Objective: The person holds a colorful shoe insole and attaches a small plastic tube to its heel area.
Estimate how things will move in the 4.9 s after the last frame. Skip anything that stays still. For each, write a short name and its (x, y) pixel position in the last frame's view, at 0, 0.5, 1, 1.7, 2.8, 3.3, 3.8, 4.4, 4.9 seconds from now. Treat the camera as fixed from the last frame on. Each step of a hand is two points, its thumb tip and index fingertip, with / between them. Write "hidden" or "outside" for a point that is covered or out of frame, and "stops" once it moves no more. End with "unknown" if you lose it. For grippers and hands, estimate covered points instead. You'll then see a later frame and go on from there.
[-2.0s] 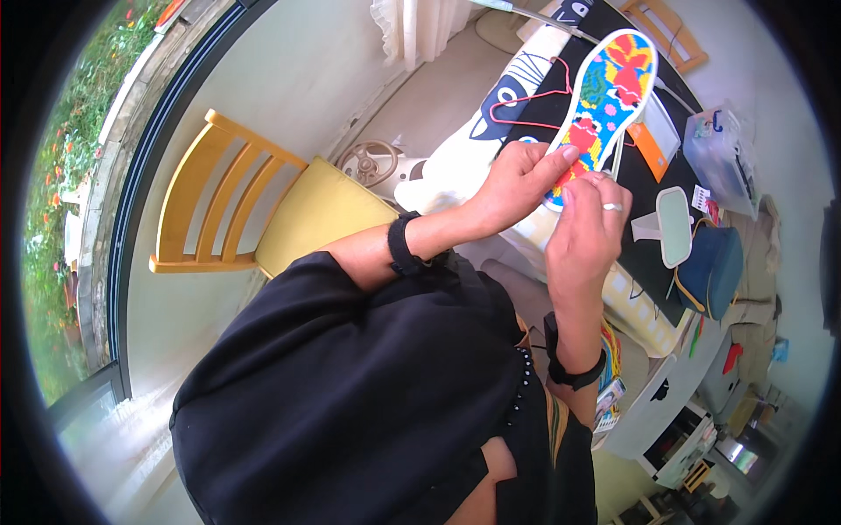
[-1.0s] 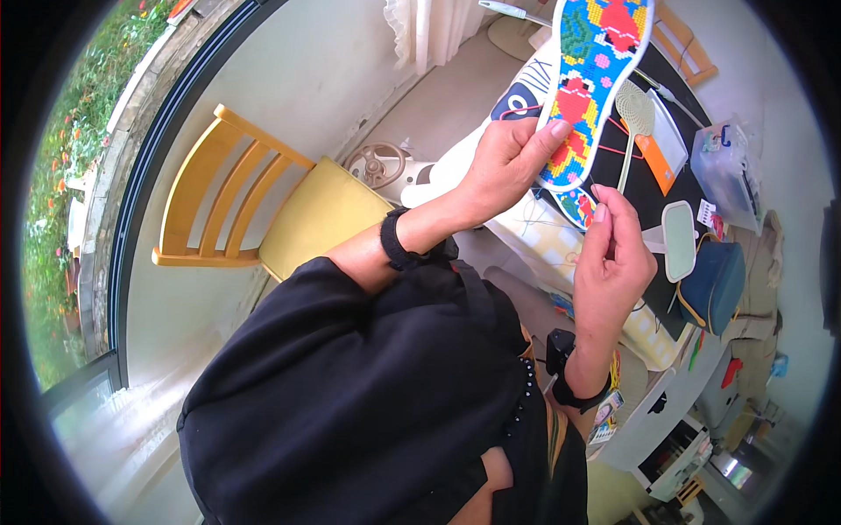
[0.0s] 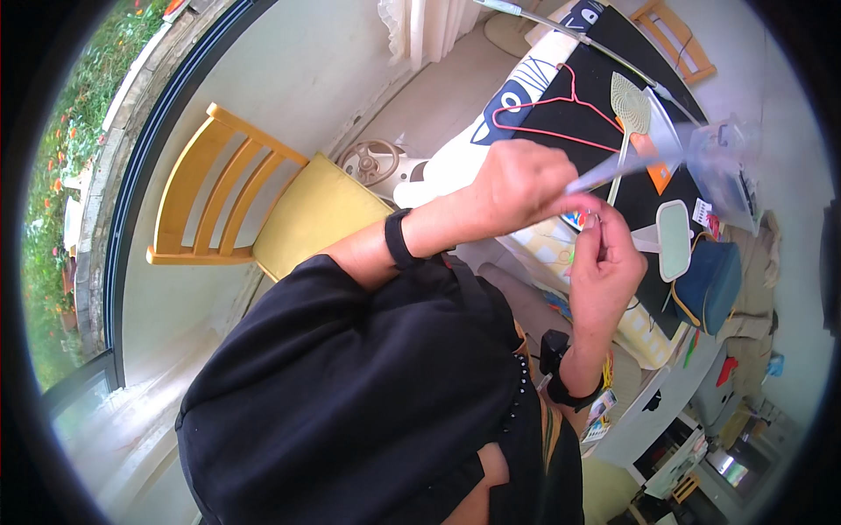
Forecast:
colorful embroidered insole: (647, 160) (581, 332) (564, 338) (556, 338) (517, 312) (479, 302) (463, 285) (441, 280) outside
sewing needle with blue thread: (587, 214) hidden hidden (598, 237) (646, 249) (617, 251) (594, 253) (559, 226) (578, 214)
left hand: (585, 199)/(565, 181) (563, 229)/(576, 221) (556, 237)/(565, 229) (537, 243)/(559, 234) (531, 210)/(555, 191) (528, 205)/(552, 186) (515, 185)/(538, 160) (542, 259)/(547, 242) (426, 43)/(455, 57)
right hand: (590, 222)/(590, 201) (631, 230)/(623, 223) (597, 243)/(601, 223) (614, 233)/(610, 234) (653, 259)/(656, 248) (568, 218)/(559, 205) (593, 259)/(593, 257) (581, 240)/(574, 234) (702, 343)/(706, 335)

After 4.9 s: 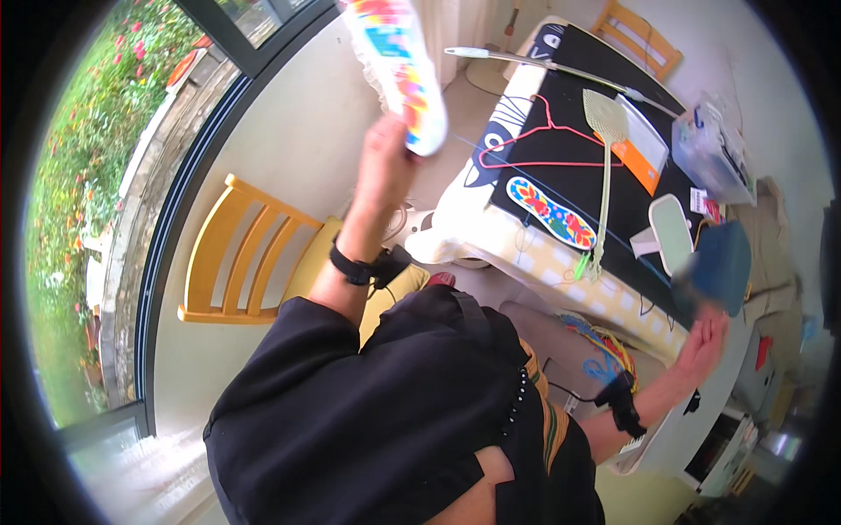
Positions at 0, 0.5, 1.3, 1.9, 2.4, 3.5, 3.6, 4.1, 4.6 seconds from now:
colorful embroidered insole: (399, 66) (544, 151) (580, 144) (593, 157) (579, 156) (563, 157) (564, 155) (565, 120) (558, 129)
sewing needle with blue thread: (550, 225) (563, 209) hidden hidden (561, 234) (540, 193) (541, 193) (594, 212) (610, 206)
left hand: (400, 109)/(426, 117) (524, 187)/(506, 202) (550, 183)/(559, 220) (565, 198)/(570, 215) (545, 173)/(555, 205) (549, 185)/(549, 197) (549, 184)/(547, 198) (549, 164)/(561, 185) (543, 161)/(556, 183)
right hand: (716, 323)/(720, 314) (585, 216)/(582, 199) (572, 232)/(565, 223) (573, 233)/(562, 215) (570, 233)/(562, 215) (552, 209)/(549, 189) (554, 209)/(550, 189) (576, 201)/(573, 193) (603, 210)/(613, 187)

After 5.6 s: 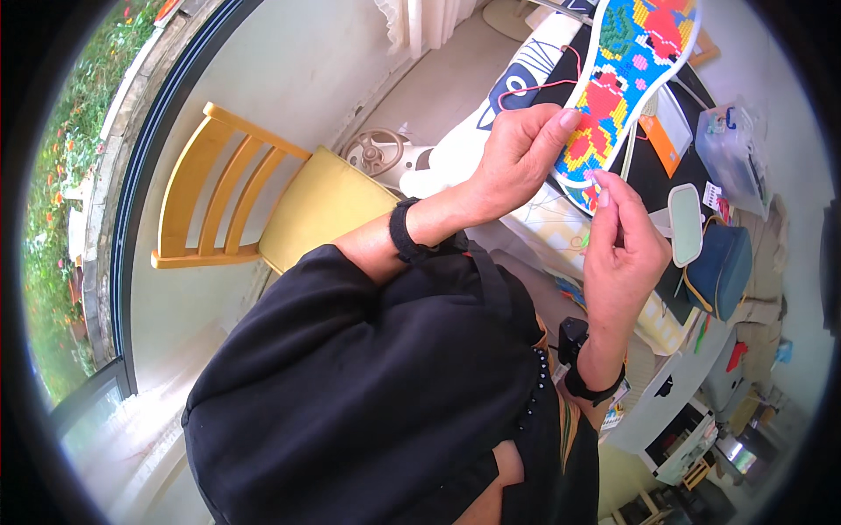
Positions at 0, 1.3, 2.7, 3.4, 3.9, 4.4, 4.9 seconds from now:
colorful embroidered insole: (620, 84) (688, 188) (618, 120) (650, 114) (638, 110) (629, 122) (494, 56)
left hand: (571, 116)/(583, 138) (610, 183)/(599, 192) (601, 162)/(589, 179) (613, 142)/(617, 173) (603, 143)/(603, 167) (598, 153)/(596, 171) (483, 79)/(485, 93)
right hand: (608, 198)/(605, 175) (619, 200)/(610, 180) (602, 181)/(604, 162) (608, 190)/(597, 177) (602, 190)/(590, 165) (600, 191)/(604, 183) (770, 323)/(775, 316)

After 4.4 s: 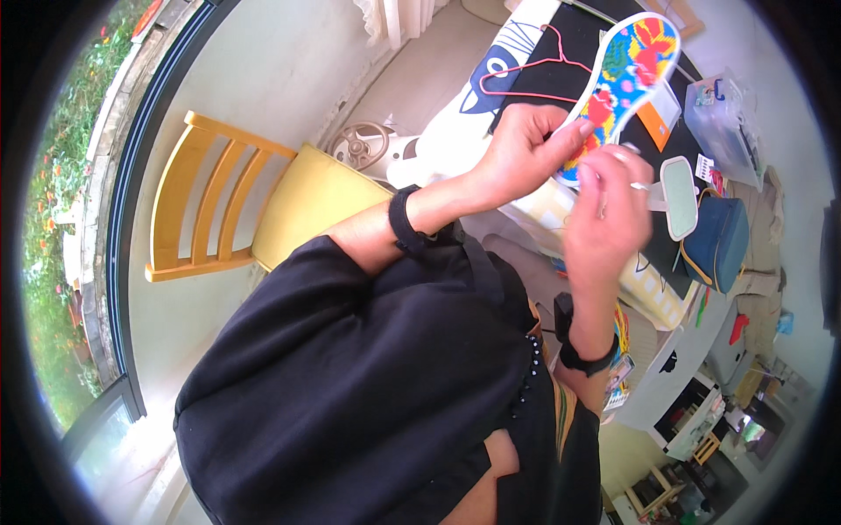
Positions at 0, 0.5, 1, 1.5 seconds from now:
colorful embroidered insole: (615, 94) (472, 39) (563, 55) (581, 58)
sewing needle with blue thread: (583, 163) (567, 155) (552, 149) (560, 154)
left hand: (585, 128)/(584, 147) (462, 62)/(465, 76) (535, 85)/(542, 109) (547, 95)/(551, 117)
right hand: (589, 166)/(593, 157) (773, 297)/(777, 290) (565, 165)/(561, 139) (574, 177)/(567, 149)

